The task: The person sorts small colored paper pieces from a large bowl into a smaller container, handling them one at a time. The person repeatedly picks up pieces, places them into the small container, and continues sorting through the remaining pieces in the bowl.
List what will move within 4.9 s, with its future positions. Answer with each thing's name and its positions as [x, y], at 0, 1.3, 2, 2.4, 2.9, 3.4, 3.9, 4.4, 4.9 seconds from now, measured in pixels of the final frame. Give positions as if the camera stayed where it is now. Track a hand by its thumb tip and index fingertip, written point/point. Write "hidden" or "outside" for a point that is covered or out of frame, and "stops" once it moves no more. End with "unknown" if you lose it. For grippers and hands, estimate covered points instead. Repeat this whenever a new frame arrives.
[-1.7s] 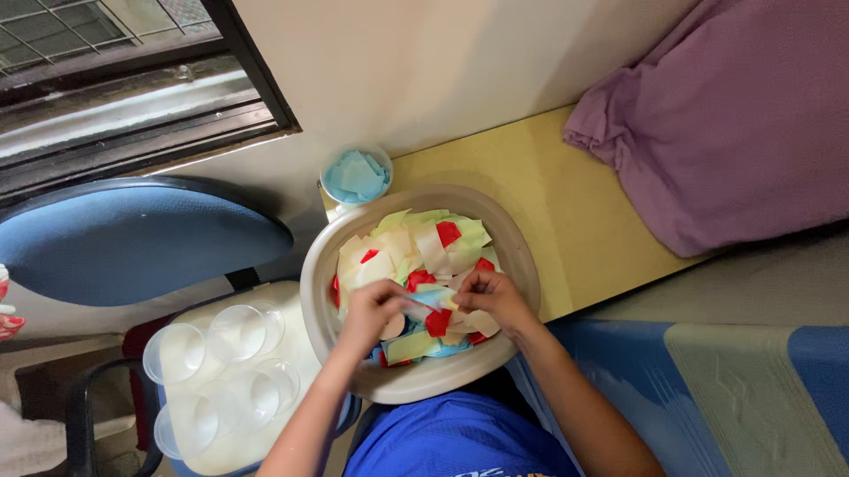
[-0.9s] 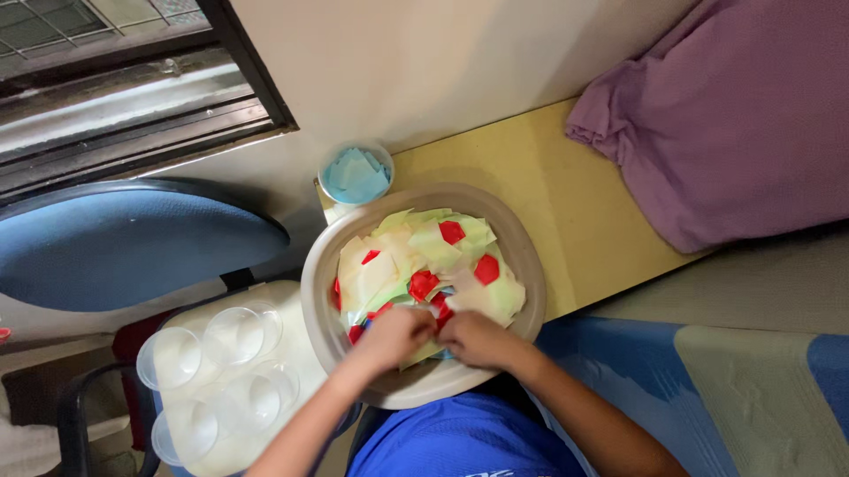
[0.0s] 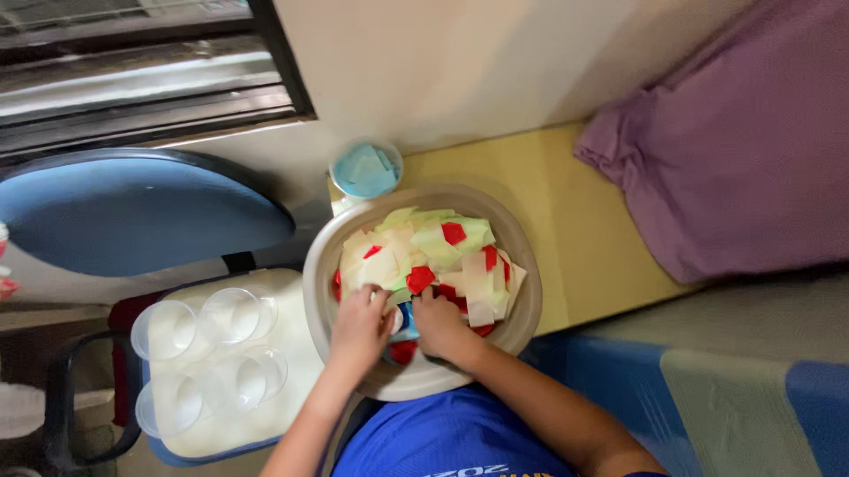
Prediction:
bunch of light blue paper pieces: hidden [436, 278] [398, 208] [356, 180] [352, 177] [366, 175] [366, 175] hidden hidden
light blue paper strip: hidden hidden [408, 285] [408, 285] [408, 285] [403, 287] [421, 294] [375, 181] [374, 177]
bunch of light blue paper strips: hidden hidden hidden hidden hidden [415, 359] [415, 359] [423, 367] [430, 351]
left hand: [391, 311]/[388, 294] [389, 306]/[363, 272] [396, 294]/[390, 275] [368, 304]/[366, 292] [329, 327]/[303, 287] [324, 329]/[297, 285] [421, 322]/[407, 304] [367, 210]/[361, 205] [352, 211]/[344, 199]
right hand: [426, 335]/[423, 308] [454, 255]/[430, 250] [405, 197]/[400, 186] [361, 196]/[353, 170] [361, 184]/[364, 180] [398, 303]/[413, 291] [421, 296]/[416, 291] [434, 359]/[409, 357] [436, 339]/[426, 337]

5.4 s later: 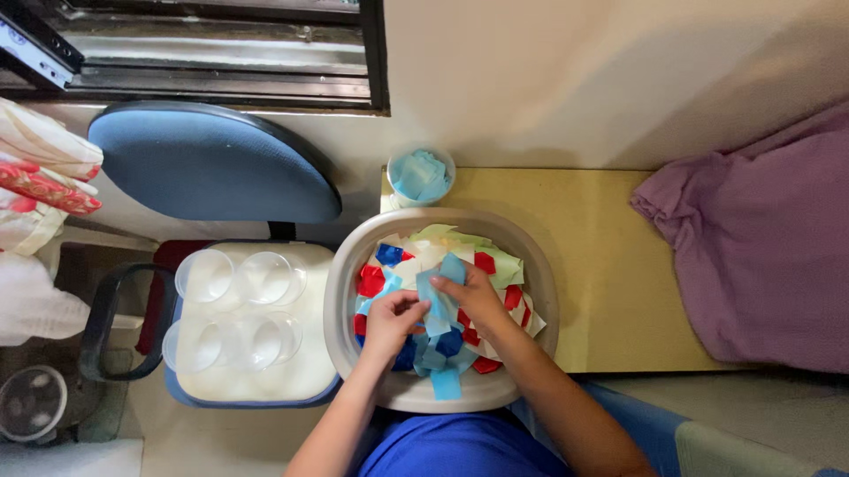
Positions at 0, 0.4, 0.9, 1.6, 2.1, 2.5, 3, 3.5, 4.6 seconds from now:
bunch of light blue paper strips: [439, 291] [423, 295] [427, 176] [427, 177] [427, 177] [427, 177] [427, 177] hidden hidden
bunch of light blue paper pieces: hidden hidden hidden hidden [393, 331] [416, 311] [415, 279] [424, 175] [428, 177]
left hand: [426, 305]/[426, 303] [409, 294]/[413, 289] [405, 308]/[405, 295] [436, 388]/[454, 381] [391, 327]/[387, 328] [406, 316]/[405, 303] [403, 305]/[372, 256] [399, 326]/[398, 300] [452, 397]/[437, 381]
right hand: [436, 281]/[434, 269] [430, 287]/[423, 278] [430, 171]/[430, 154] [442, 344]/[431, 337] [443, 327]/[439, 316] [427, 306]/[420, 293] [425, 270]/[426, 263] [446, 163]/[461, 139] [471, 322]/[473, 317]

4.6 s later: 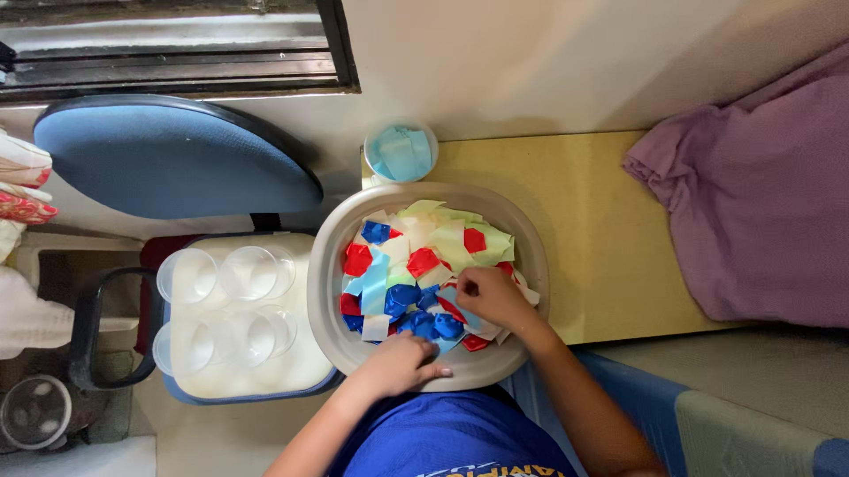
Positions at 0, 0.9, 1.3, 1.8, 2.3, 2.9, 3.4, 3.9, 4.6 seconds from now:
bunch of light blue paper strips: [446, 343] [436, 337] [422, 320] [432, 275] [413, 273] [412, 151] [398, 150] [388, 153] [391, 153]
left hand: [446, 374]/[431, 360] [415, 360]/[418, 353] [407, 312]/[406, 306] [380, 300]/[357, 260] [401, 292]/[376, 236] [384, 290]/[370, 258] [363, 287]/[353, 261] [354, 300]/[357, 281] [409, 314]/[414, 303]
right hand: [460, 297]/[461, 292] [448, 323]/[439, 314] [426, 322]/[425, 308] [437, 274]/[435, 253] [425, 275]/[414, 264] [411, 146]/[425, 119] [429, 151]/[421, 133] [390, 160]/[384, 156] [442, 313]/[435, 311]

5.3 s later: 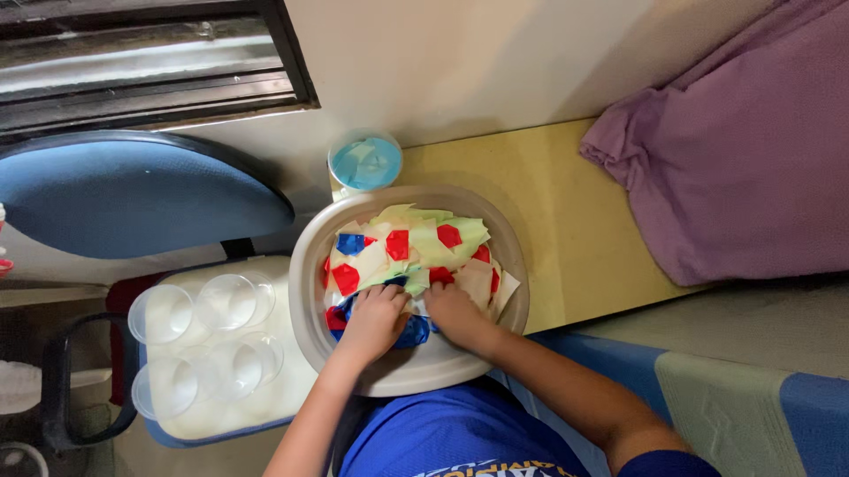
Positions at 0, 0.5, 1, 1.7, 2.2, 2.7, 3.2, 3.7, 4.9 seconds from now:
bunch of light blue paper pieces: hidden [429, 309] [403, 292] [380, 278] [373, 275] [372, 274] [369, 273] [385, 277] [355, 168]
bunch of cream and white paper pieces: hidden [404, 328] [378, 317] [362, 309] [364, 309] [373, 312] stops
left hand: [406, 315]/[407, 299] [396, 296]/[400, 283] [391, 304]/[391, 284] [370, 299]/[366, 282] [373, 295]/[366, 282] [365, 293]/[378, 294] [361, 293]/[377, 295] [373, 300]/[379, 294] [366, 308]/[373, 297]
right hand: [436, 306]/[435, 299] [430, 293]/[425, 283] [419, 267]/[418, 248] [424, 284]/[427, 274] [402, 269]/[400, 261] [370, 301]/[376, 274] [379, 294]/[377, 276] [390, 290]/[387, 273] [372, 162]/[360, 143]

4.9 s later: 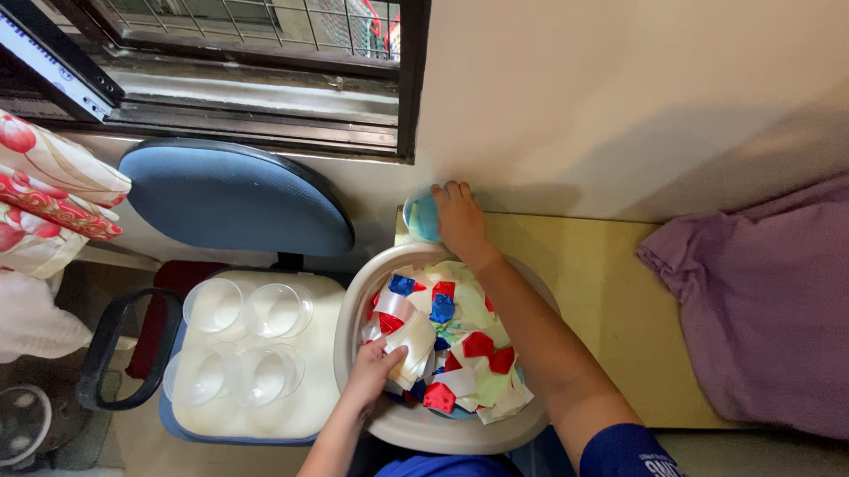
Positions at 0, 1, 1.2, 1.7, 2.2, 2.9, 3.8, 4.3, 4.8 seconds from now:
bunch of light blue paper pieces: [427, 216] [447, 207] [448, 207] [438, 213] [431, 208] [438, 220] [438, 220] hidden hidden
left hand: [404, 348]/[412, 339] [403, 350]/[409, 341] [403, 350]/[409, 341] [408, 351]/[414, 342] [408, 349]/[415, 342] [400, 343]/[405, 331] [438, 358]/[452, 352] [419, 373]/[444, 333] [460, 375]/[486, 346]
right hand: [444, 214]/[437, 195] [425, 244]/[425, 230] [430, 244]/[431, 232] [446, 253]/[445, 236] [400, 220]/[417, 226] [453, 338]/[455, 328] [465, 376]/[466, 356] [476, 374]/[512, 333] [483, 363]/[492, 333]

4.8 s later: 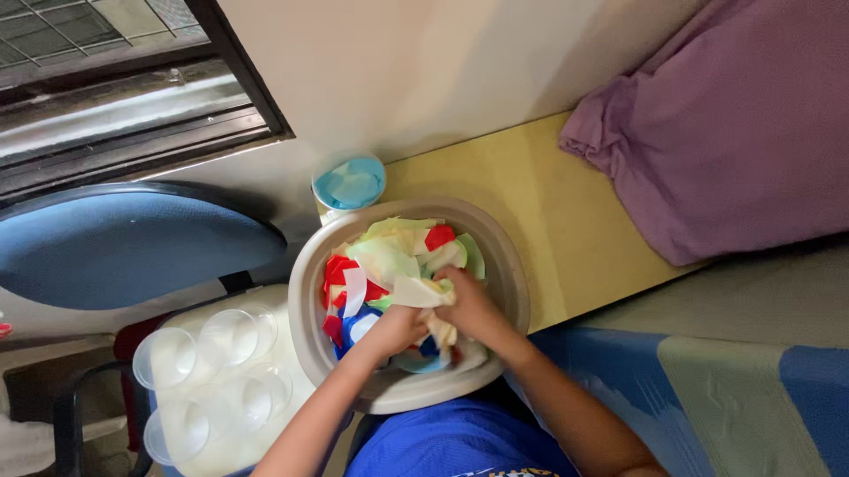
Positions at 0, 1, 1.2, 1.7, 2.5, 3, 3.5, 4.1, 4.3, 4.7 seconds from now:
light blue paper strip: hidden [456, 301] [452, 292] [401, 287] [428, 311] [378, 260] [353, 195] stops
left hand: [424, 330]/[440, 293] [418, 345]/[413, 296] [392, 307]/[389, 291] [385, 288]/[384, 273] [398, 302]/[396, 309] [362, 261]/[356, 254] [343, 193]/[347, 182] [414, 370]/[412, 365] [404, 353]/[407, 338] [406, 342]/[409, 335]
right hand: [439, 310]/[438, 279] [446, 316]/[456, 292] [468, 298]/[468, 287] [444, 291]/[451, 283] [461, 302]/[460, 272] [460, 301]/[461, 275] [470, 318]/[469, 298] [452, 311]/[444, 305] [456, 328]/[446, 323] [442, 399]/[451, 386]

